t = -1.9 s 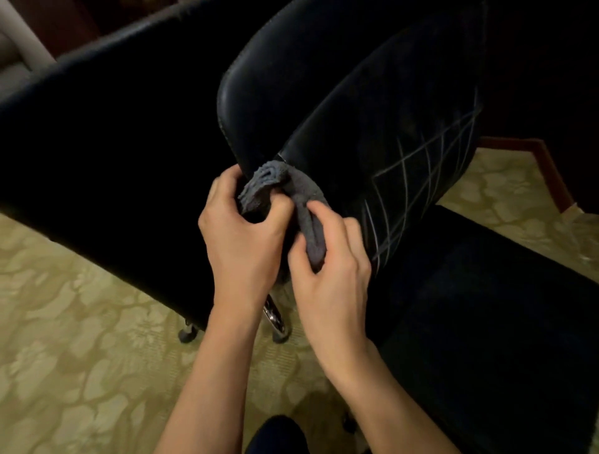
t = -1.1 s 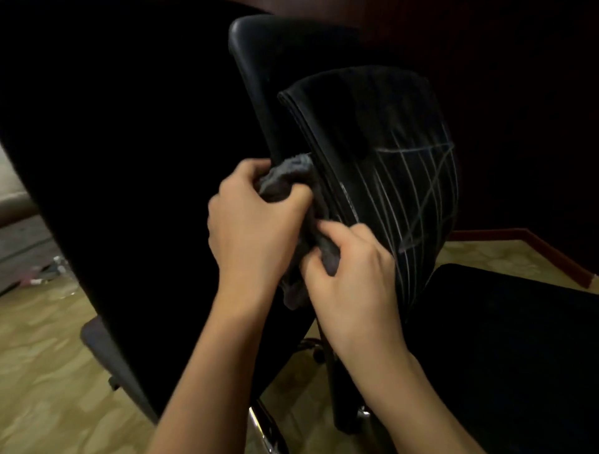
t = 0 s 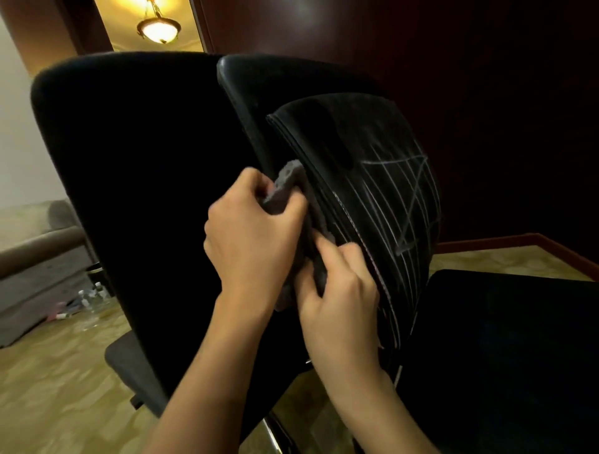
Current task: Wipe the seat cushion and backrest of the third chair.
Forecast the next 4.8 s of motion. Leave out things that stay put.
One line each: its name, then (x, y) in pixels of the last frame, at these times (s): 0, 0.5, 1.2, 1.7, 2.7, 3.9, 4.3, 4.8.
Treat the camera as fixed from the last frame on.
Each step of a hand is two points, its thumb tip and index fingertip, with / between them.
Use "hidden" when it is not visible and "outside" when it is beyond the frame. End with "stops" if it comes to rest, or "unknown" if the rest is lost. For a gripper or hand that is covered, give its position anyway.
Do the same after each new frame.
gray cleaning cloth: (303, 206) (334, 282) (349, 328) (365, 421) (346, 337) (271, 128) (271, 106) (298, 115)
left hand: (297, 185)/(276, 197) (326, 278)/(309, 297) (345, 326)/(329, 345) (364, 423)/(349, 441) (346, 335)/(326, 359) (268, 124)/(247, 152) (249, 93)/(239, 119) (261, 96)/(264, 116)
right hand: (302, 258)/(307, 226) (334, 342)/(337, 311) (349, 380)/(354, 352) outside/(362, 434) (350, 388)/(356, 356) (268, 190)/(271, 164) (288, 97)/(288, 110) (321, 106)/(321, 100)

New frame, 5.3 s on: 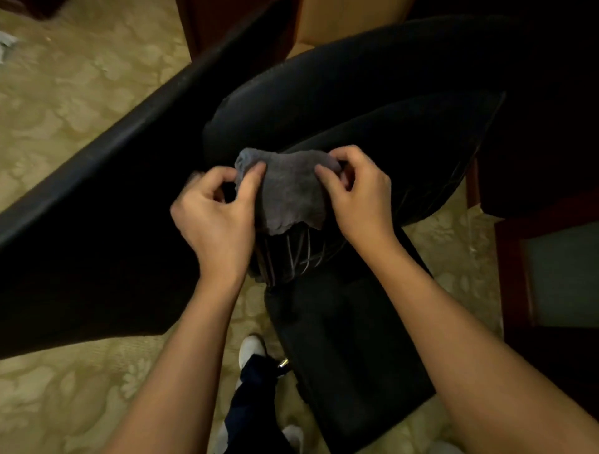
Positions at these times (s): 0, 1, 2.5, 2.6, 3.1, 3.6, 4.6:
gray cleaning cloth: (288, 187) (329, 208) (338, 184) (344, 179) (364, 191) (429, 183) (499, 198)
left hand: (256, 162)/(246, 179) (308, 204)/(308, 213) (325, 201)/(323, 178) (330, 191)/(327, 176) (349, 202)/(351, 190) (422, 184)/(418, 179) (495, 197)/(491, 193)
right hand: (319, 165)/(325, 163) (345, 202)/(354, 202) (346, 201)/(354, 179) (356, 186)/(357, 178) (375, 195)/(376, 193) (437, 188)/(438, 184) (500, 208)/(505, 201)

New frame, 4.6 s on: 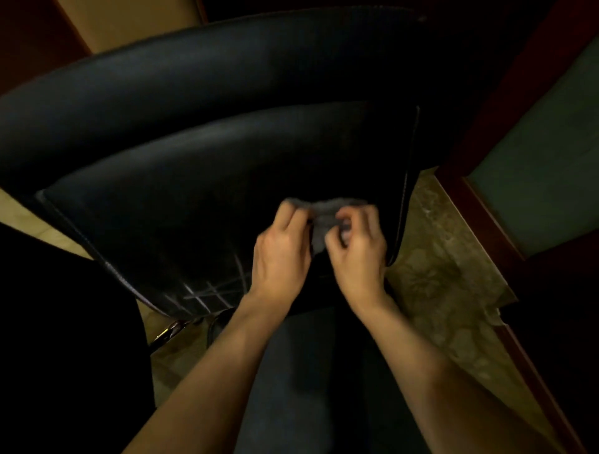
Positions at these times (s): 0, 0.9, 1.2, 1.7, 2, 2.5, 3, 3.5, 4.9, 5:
gray cleaning cloth: (323, 217) (384, 155) (334, 237) (364, 201) (381, 162) (361, 188) (266, 234) (194, 267) (155, 267) (159, 264)
left hand: (308, 226)/(311, 217) (369, 153)/(367, 147) (317, 241)/(320, 237) (344, 212)/(347, 204) (356, 177)/(359, 168) (339, 204)/(343, 194) (245, 249)/(250, 241) (174, 284)/(176, 275) (138, 286)/(140, 273) (144, 284)/(145, 271)
right hand: (335, 225)/(338, 214) (383, 170)/(396, 159) (338, 248)/(344, 235) (371, 215)/(376, 202) (393, 175)/(396, 158) (373, 198)/(374, 185) (281, 241)/(279, 231) (209, 271)/(207, 262) (173, 270)/(173, 256) (175, 267)/(176, 254)

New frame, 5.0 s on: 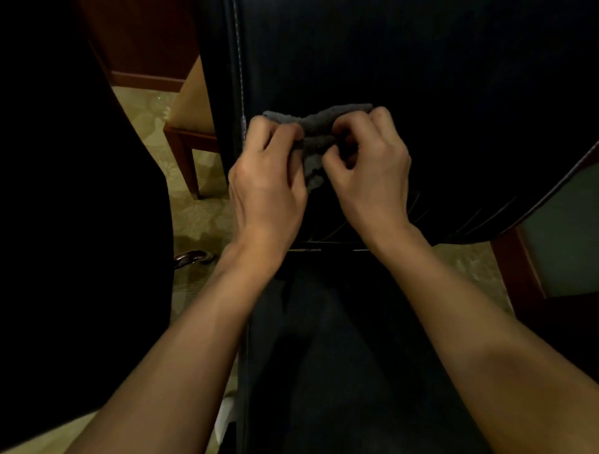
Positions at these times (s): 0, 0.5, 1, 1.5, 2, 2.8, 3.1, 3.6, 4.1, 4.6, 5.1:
gray cleaning cloth: (316, 134) (320, 142) (302, 209) (303, 195) (309, 164) (311, 191) (309, 189) (303, 190) (281, 208) (265, 222) (277, 215)
left hand: (292, 152)/(295, 137) (299, 150)/(304, 134) (292, 227)/(289, 205) (299, 218)/(293, 197) (302, 187)/(296, 168) (297, 208)/(294, 191) (301, 209)/(297, 189) (295, 213)/(292, 187) (272, 226)/(270, 215) (259, 238)/(255, 229) (270, 231)/(266, 222)
right hand: (332, 145)/(336, 131) (336, 145)/(343, 128) (314, 220)/(315, 207) (313, 209)/(320, 198) (321, 181)/(328, 165) (331, 193)/(339, 195) (328, 190)/(330, 189) (319, 198)/(321, 187) (298, 212)/(300, 202) (282, 226)/(285, 219) (294, 219)/(298, 214)

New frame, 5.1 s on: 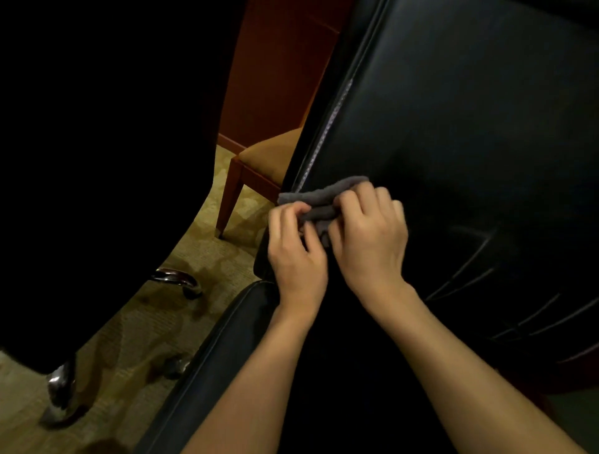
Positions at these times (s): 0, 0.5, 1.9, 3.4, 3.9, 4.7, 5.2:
gray cleaning cloth: (321, 205) (420, 165) (375, 247) (361, 294) (361, 292) (364, 290) (391, 281)
left hand: (303, 225)/(305, 211) (393, 178)/(396, 164) (357, 249)/(363, 236) (339, 288)/(332, 286) (343, 287)/(345, 287) (346, 283)/(341, 285) (377, 272)/(365, 286)
right hand: (338, 212)/(344, 210) (432, 189)/(441, 179) (386, 267)/(395, 259) (365, 309)/(377, 302) (367, 296)/(355, 293) (373, 299)/(374, 296) (400, 293)/(403, 293)

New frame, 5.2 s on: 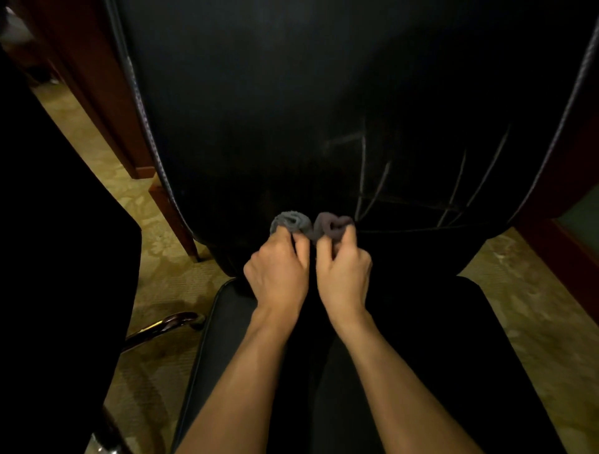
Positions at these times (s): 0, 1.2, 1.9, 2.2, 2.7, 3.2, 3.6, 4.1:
gray cleaning cloth: (313, 227) (347, 216) (345, 189) (360, 135) (393, 253) (400, 239) (399, 247) (399, 254)
left hand: (293, 229)/(292, 247) (325, 221)/(330, 242) (319, 196)/(328, 225) (337, 149)/(341, 180) (371, 257)/(372, 254) (366, 245)/(383, 261) (383, 254)/(386, 252) (382, 268)/(375, 269)
right hand: (327, 234)/(334, 231) (366, 219)/(365, 221) (364, 189)/(363, 195) (379, 142)/(382, 151) (411, 260)/(412, 251) (419, 245)/(433, 249) (418, 251)/(416, 247) (409, 261)/(424, 262)

